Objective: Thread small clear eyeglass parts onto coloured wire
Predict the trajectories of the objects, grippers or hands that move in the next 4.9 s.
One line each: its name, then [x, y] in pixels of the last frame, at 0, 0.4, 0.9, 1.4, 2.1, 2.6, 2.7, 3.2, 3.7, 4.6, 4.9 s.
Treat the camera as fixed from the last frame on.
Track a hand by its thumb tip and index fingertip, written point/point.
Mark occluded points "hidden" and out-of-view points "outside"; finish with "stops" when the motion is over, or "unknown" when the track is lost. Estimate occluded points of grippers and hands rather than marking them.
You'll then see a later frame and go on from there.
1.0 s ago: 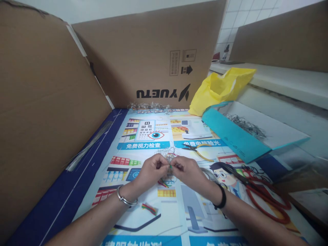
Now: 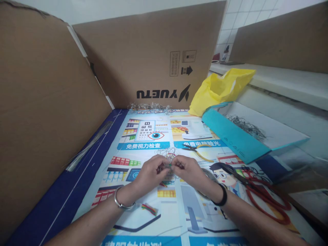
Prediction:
left hand: [167, 169]/[170, 165] [166, 166]/[171, 161] [166, 165]/[169, 167] [164, 165]/[168, 167] [164, 165]/[167, 167] [164, 164]/[167, 166] [164, 164]/[167, 166] [161, 164]/[166, 164] [164, 163]/[165, 165] [169, 162]/[165, 163] [168, 163]/[166, 164]
right hand: [174, 168]/[173, 171] [174, 167]/[172, 169] [175, 167]/[172, 169] [175, 168]/[171, 170] [177, 165]/[173, 162] [175, 164]/[173, 162] [176, 163]/[173, 163] [176, 162]/[173, 163] [176, 162]/[173, 164] [175, 164]/[175, 169] [176, 164]/[175, 169]

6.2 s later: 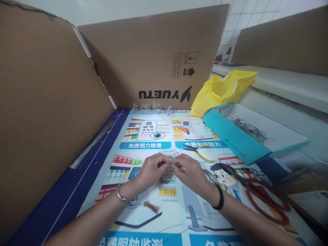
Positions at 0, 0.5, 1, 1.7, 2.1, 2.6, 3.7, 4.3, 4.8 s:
right hand: [177, 165]/[175, 169] [176, 167]/[175, 172] [176, 165]/[171, 163] [176, 166]/[173, 169] [176, 166]/[172, 170] [177, 166]/[175, 171] [178, 167]/[177, 170] [176, 165]/[175, 170] [174, 166]/[172, 169]

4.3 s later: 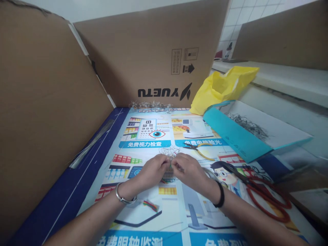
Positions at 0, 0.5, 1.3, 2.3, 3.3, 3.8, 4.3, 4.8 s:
left hand: [166, 163]/[168, 169] [166, 163]/[167, 169] [168, 162]/[167, 166] [166, 161]/[166, 169] [165, 170]/[166, 177] [166, 166]/[167, 174] [164, 167]/[167, 171] [165, 166]/[169, 166]

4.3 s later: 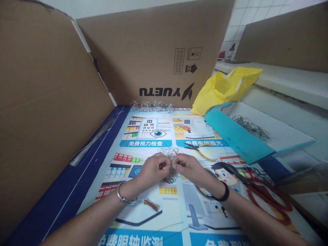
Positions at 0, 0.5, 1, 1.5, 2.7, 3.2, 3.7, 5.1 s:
left hand: [165, 167]/[168, 171] [166, 166]/[170, 165] [166, 165]/[172, 167] [167, 164]/[170, 167] [165, 166]/[168, 168] [161, 161]/[164, 164] [165, 165]/[167, 163] [164, 163]/[170, 163]

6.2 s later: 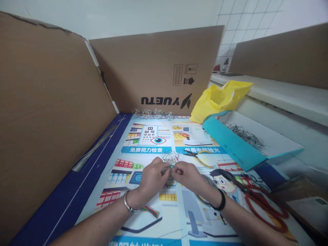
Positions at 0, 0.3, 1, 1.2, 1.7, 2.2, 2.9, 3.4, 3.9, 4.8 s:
right hand: [176, 173]/[178, 178] [176, 173]/[177, 178] [176, 175]/[178, 178] [176, 174]/[177, 178] [176, 172]/[176, 175] [173, 168]/[170, 166] stops

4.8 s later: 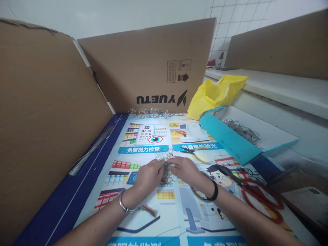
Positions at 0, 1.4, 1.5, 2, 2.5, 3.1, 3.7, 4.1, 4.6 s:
left hand: [160, 168]/[166, 165] [160, 165]/[166, 165] [160, 164]/[166, 165] [159, 165]/[166, 167] [160, 166]/[164, 166] [162, 164]/[166, 165] [161, 164]/[164, 165] [162, 167]/[166, 167] [161, 170]/[165, 174]
right hand: [172, 167]/[165, 165] [170, 161]/[168, 165] [169, 160]/[167, 163] [168, 161]/[165, 163] [169, 160]/[164, 161] [169, 160]/[164, 161] [170, 161]/[164, 162] [170, 162]/[164, 164] [172, 163]/[170, 165]

